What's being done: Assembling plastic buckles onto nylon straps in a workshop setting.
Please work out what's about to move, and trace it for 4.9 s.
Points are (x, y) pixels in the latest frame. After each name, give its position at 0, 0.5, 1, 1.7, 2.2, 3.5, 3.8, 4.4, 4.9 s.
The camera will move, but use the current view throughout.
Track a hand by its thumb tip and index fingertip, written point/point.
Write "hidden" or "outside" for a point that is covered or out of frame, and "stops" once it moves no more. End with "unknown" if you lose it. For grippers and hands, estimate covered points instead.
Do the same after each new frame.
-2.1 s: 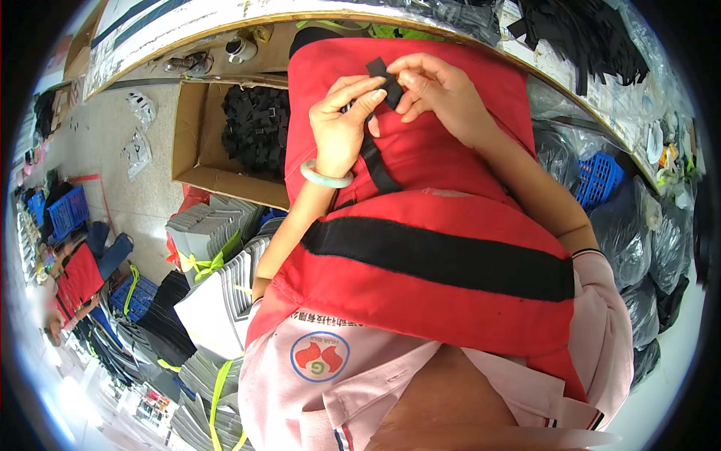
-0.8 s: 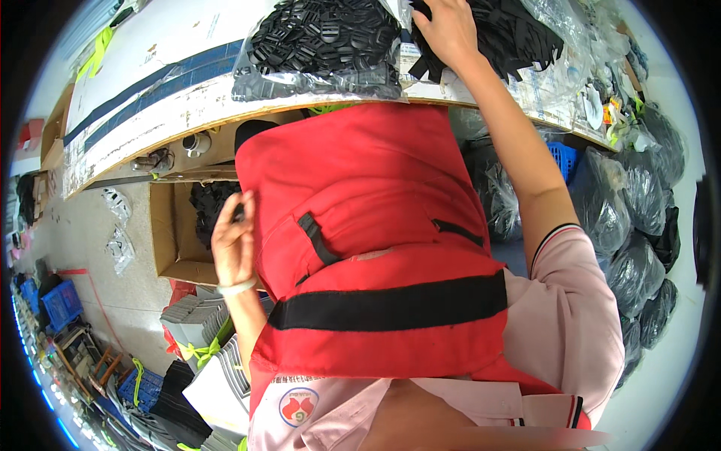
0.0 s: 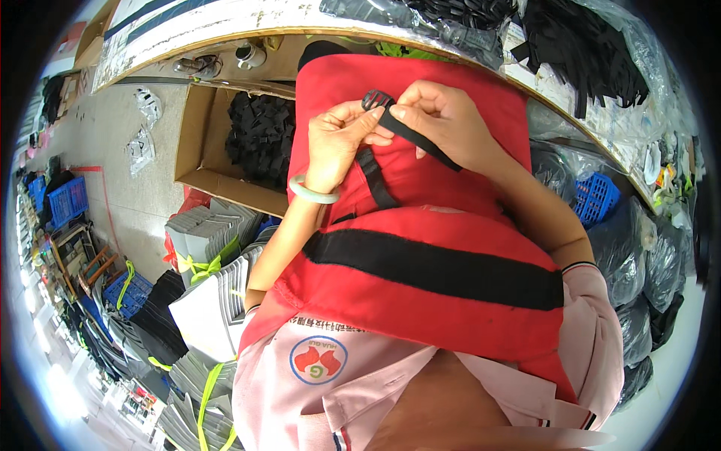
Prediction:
black plastic buckle: (376, 100) (385, 101) (388, 99) (387, 96) (394, 111) (385, 139) hidden hidden hidden
black nylon strap: (417, 138) (419, 128) (417, 120) (404, 120) (394, 106) (385, 117) hidden hidden hidden
left hand: (376, 113)/(383, 106) (387, 117)/(383, 107) (388, 115)/(385, 108) (383, 102)/(386, 94) (395, 127)/(397, 114) (377, 148)/(383, 138) (275, 174)/(268, 145) (431, 2)/outside outside
right hand: (402, 109)/(401, 115) (396, 95)/(395, 103) (399, 87)/(393, 87) (404, 104)/(411, 114) (405, 100)/(396, 99) (390, 109)/(391, 103) (370, 129)/(362, 119) (390, 129)/(388, 128) (385, 131)/(384, 129)

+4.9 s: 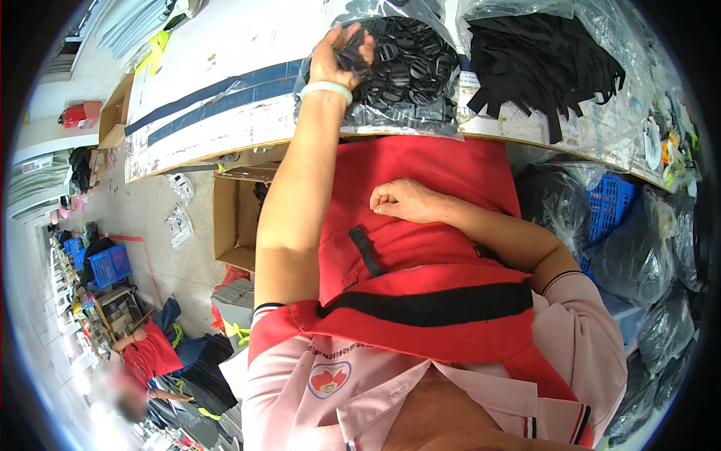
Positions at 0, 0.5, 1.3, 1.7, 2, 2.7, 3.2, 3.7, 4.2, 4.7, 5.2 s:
handful of black plastic buckles: (353, 54) (359, 94) (363, 169) (377, 188) (393, 190) (391, 199) (379, 207) (364, 205) (355, 201) (358, 200) (356, 211)
black plastic buckle: hidden (388, 125) (391, 165) (407, 175) (417, 181) (400, 163) (387, 165) (391, 179) (375, 170) (374, 170) (368, 173)
black nylon strap: hidden hidden hidden hidden hidden hidden hidden (404, 217) (401, 207) (397, 212) (376, 202)
left hand: (340, 25)/(357, 28) (352, 58)/(361, 56) (359, 141)/(369, 146) (404, 189)/(400, 183) (419, 194)/(417, 189) (397, 168)/(410, 172) (382, 177)/(391, 188) (392, 194)/(398, 189) (381, 185)/(382, 175) (378, 183)/(376, 171) (356, 179)/(369, 180)
right hand: (377, 211)/(376, 209) (396, 140)/(391, 125) (388, 180)/(382, 169) (418, 184)/(413, 176) (428, 193)/(427, 181) (520, 34)/(518, 24) (512, 32)/(509, 25) (394, 172)/(390, 173) (392, 173)/(389, 186) (393, 169)/(387, 180) (383, 174)/(379, 171)

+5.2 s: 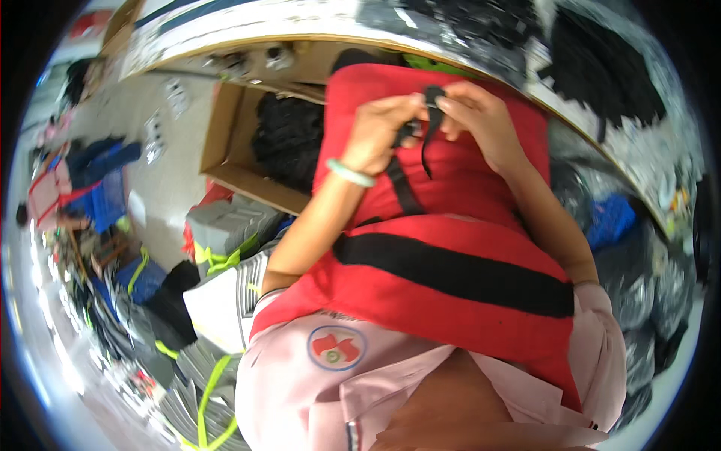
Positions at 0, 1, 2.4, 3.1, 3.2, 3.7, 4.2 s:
handful of black plastic buckles: (403, 133) (390, 114) (372, 158) (367, 154) (385, 167) (417, 159) (425, 155)
black plastic buckle: (431, 97) (423, 96) (416, 119) (401, 117) hidden hidden hidden
black nylon strap: (430, 130) (433, 120) (414, 95) (406, 123) (410, 130) hidden hidden
left hand: (417, 98)/(427, 105) (417, 102)/(416, 92) (405, 149)/(412, 142) (366, 117)/(379, 107) (394, 131)/(409, 143) (433, 129)/(442, 147) (440, 125)/(446, 141)
right hand: (450, 102)/(443, 99) (436, 110)/(437, 117) (417, 81)/(417, 83) (411, 115)/(405, 123) (421, 129)/(414, 125) (570, 106)/(568, 84) (553, 83)/(567, 53)

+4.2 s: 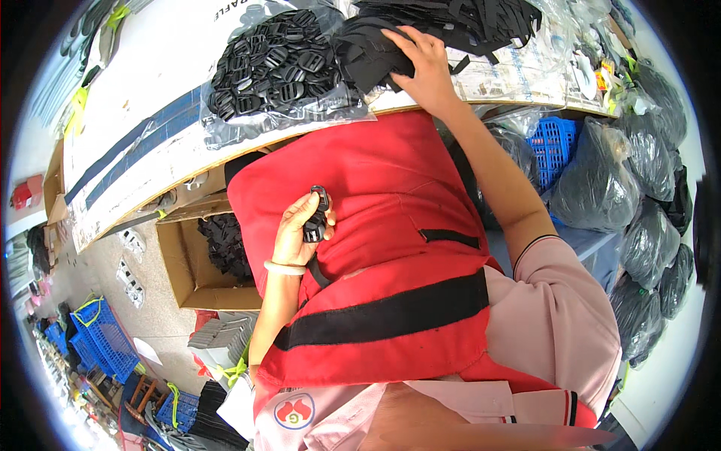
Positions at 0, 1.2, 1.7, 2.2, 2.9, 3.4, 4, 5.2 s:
handful of black plastic buckles: (313, 228) (312, 229) (294, 203) (286, 209) (297, 215) (304, 220) (302, 221) (294, 236)
black plastic buckle: (319, 198) (313, 196) (314, 171) (297, 175) (306, 185) (299, 177) (300, 185) (327, 219)
black nylon strap: hidden (430, 87) (363, 198) (343, 202) (340, 200) (303, 193) (305, 196) (306, 203)
left hand: (310, 195)/(325, 203) (306, 195)/(321, 197) (316, 184)/(318, 178) (303, 190)/(297, 179) (308, 198)/(304, 186) (296, 187)/(303, 178) (299, 192)/(294, 181) (322, 228)/(326, 220)
right hand: (396, 74)/(386, 37) (450, 104)/(447, 89) (339, 172)/(339, 175) (313, 178)/(319, 191) (312, 174)/(303, 178) (311, 191)/(303, 183) (309, 186)/(316, 188) (309, 194)/(306, 192)

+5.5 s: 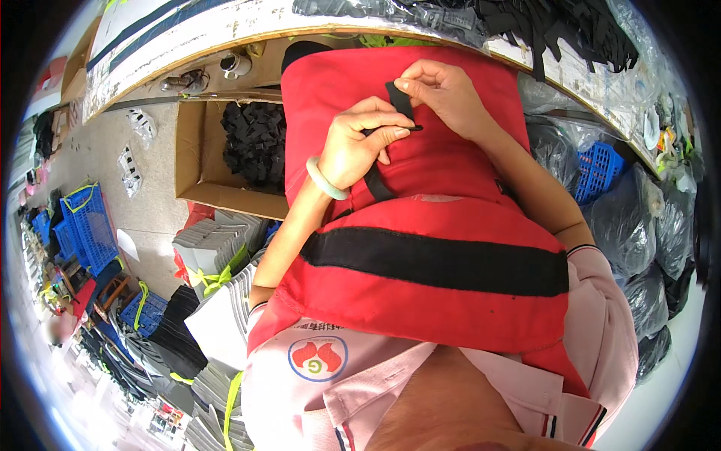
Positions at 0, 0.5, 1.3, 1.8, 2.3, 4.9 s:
handful of black plastic buckles: (368, 132) (337, 153) (297, 177) hidden hidden hidden
black plastic buckle: (412, 127) (382, 134) hidden hidden hidden hidden
black nylon strap: (400, 101) (375, 108) hidden hidden hidden hidden
left hand: (403, 132)/(412, 125) (370, 141)/(375, 131) (276, 163)/(288, 156) (295, 140)/(299, 129) (278, 138)/(278, 128) (301, 183)/(303, 183)
right hand: (403, 84)/(400, 89) (379, 87)/(384, 82) (260, 138)/(248, 117) (310, 127)/(305, 126) (271, 108)/(267, 109) (132, 102)/(138, 99)

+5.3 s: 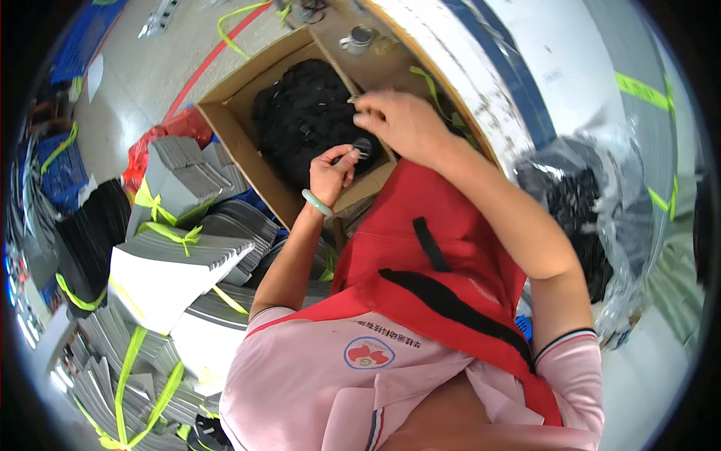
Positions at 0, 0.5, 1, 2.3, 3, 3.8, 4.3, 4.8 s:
handful of black plastic buckles: hidden (451, 234) (460, 274) (474, 261) (501, 264) (494, 259) (489, 256) hidden
black plastic buckle: (360, 149) (478, 235) (479, 262) (485, 266) (518, 266) (510, 268) (510, 260) (503, 277)
black nylon strap: hidden hidden hidden hidden (509, 309) (504, 301) (507, 280) (499, 278)
left hand: (356, 154)/(356, 151) (471, 239)/(474, 236) (480, 258)/(475, 266) (483, 270)/(479, 270) (512, 271)/(512, 269) (506, 264)/(504, 258) (510, 260)/(509, 256) (497, 277)/(506, 275)
right hand: (362, 120)/(370, 116) (490, 246)/(483, 239) (548, 285)/(548, 283) (559, 280)/(562, 274) (521, 287)/(513, 285) (523, 277)/(511, 267) (520, 278)/(518, 271) (518, 276)/(509, 266)

